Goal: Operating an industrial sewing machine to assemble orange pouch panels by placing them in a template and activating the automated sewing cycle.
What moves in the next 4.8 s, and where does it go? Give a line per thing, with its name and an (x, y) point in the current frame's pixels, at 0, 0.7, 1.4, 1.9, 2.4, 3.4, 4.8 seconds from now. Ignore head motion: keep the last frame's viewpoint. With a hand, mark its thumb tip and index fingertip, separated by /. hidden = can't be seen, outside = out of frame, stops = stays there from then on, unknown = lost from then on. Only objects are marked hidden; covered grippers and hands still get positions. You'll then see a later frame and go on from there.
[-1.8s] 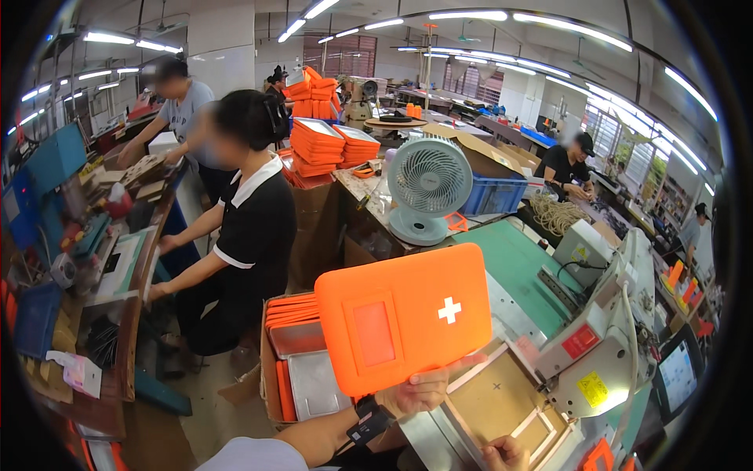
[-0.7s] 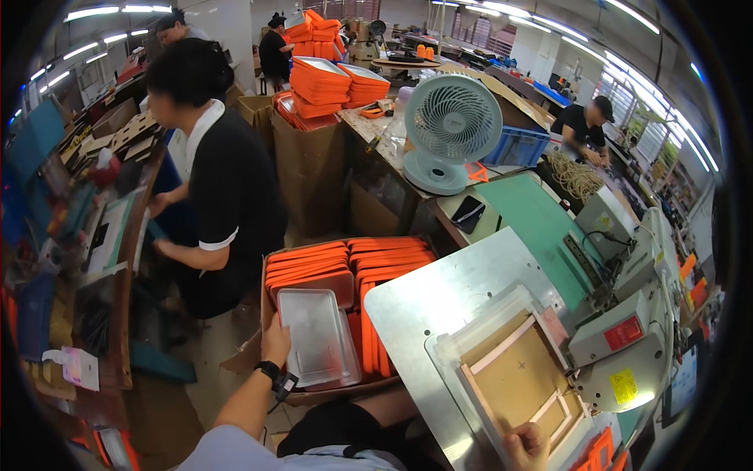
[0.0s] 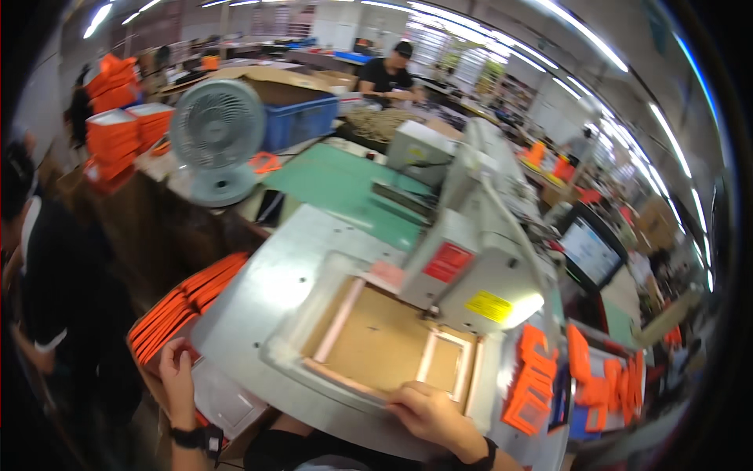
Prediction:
small orange window frame: (527, 411) (527, 411) (528, 414) (461, 366) (442, 369) (443, 365) (449, 364)
left hand: (191, 363)/(186, 344) (412, 387)/(417, 385) (373, 295)/(376, 297) (398, 372)/(421, 367) (401, 375)/(426, 366) (408, 379)/(434, 363) (395, 384)/(403, 384)
right hand: (392, 407)/(393, 402) (412, 407)/(414, 395) (538, 425)/(552, 411) (480, 355)/(479, 343) (450, 359)/(445, 335) (451, 383)/(459, 351) (439, 392)/(467, 351)

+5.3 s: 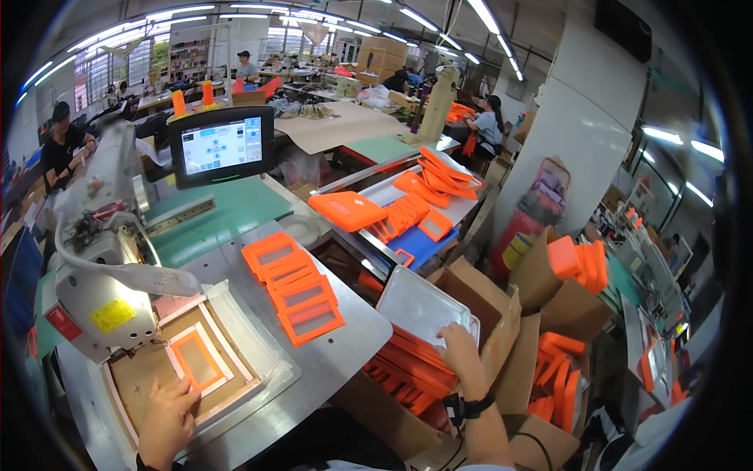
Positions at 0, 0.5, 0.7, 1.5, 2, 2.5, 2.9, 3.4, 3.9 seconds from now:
orange pouch panel with white cross and silver lining: (426, 310) (483, 256) (470, 237) (108, 438) (117, 407) (124, 387) (138, 383) (144, 386) (148, 384)
left hand: (188, 413)/(197, 399) (191, 412)/(196, 401) (192, 418)/(198, 403) outside (156, 456)/(139, 446) (153, 442)/(143, 434) (166, 444)/(164, 438) stops
right hand: (433, 346)/(439, 340) (501, 295)/(497, 296) (502, 284)/(500, 282) (252, 452)/(235, 437) (238, 388)/(225, 374) (246, 379)/(231, 371) (256, 387)/(248, 382) (261, 376)/(242, 369) (260, 375)/(245, 373)

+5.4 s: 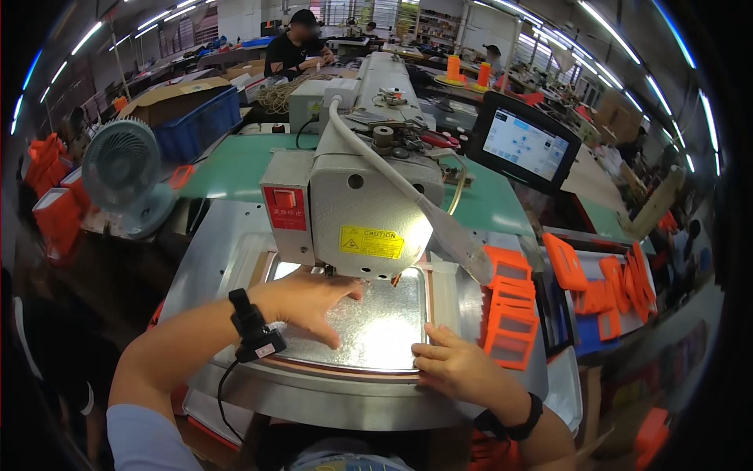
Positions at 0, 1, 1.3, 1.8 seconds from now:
left hand: (333, 345)/(353, 296) (317, 377)/(342, 310) (320, 375)/(344, 309) (339, 378)/(362, 317)
right hand: (422, 382)/(418, 364) (407, 308)/(408, 297) (415, 358)/(422, 323) (428, 364)/(437, 316)

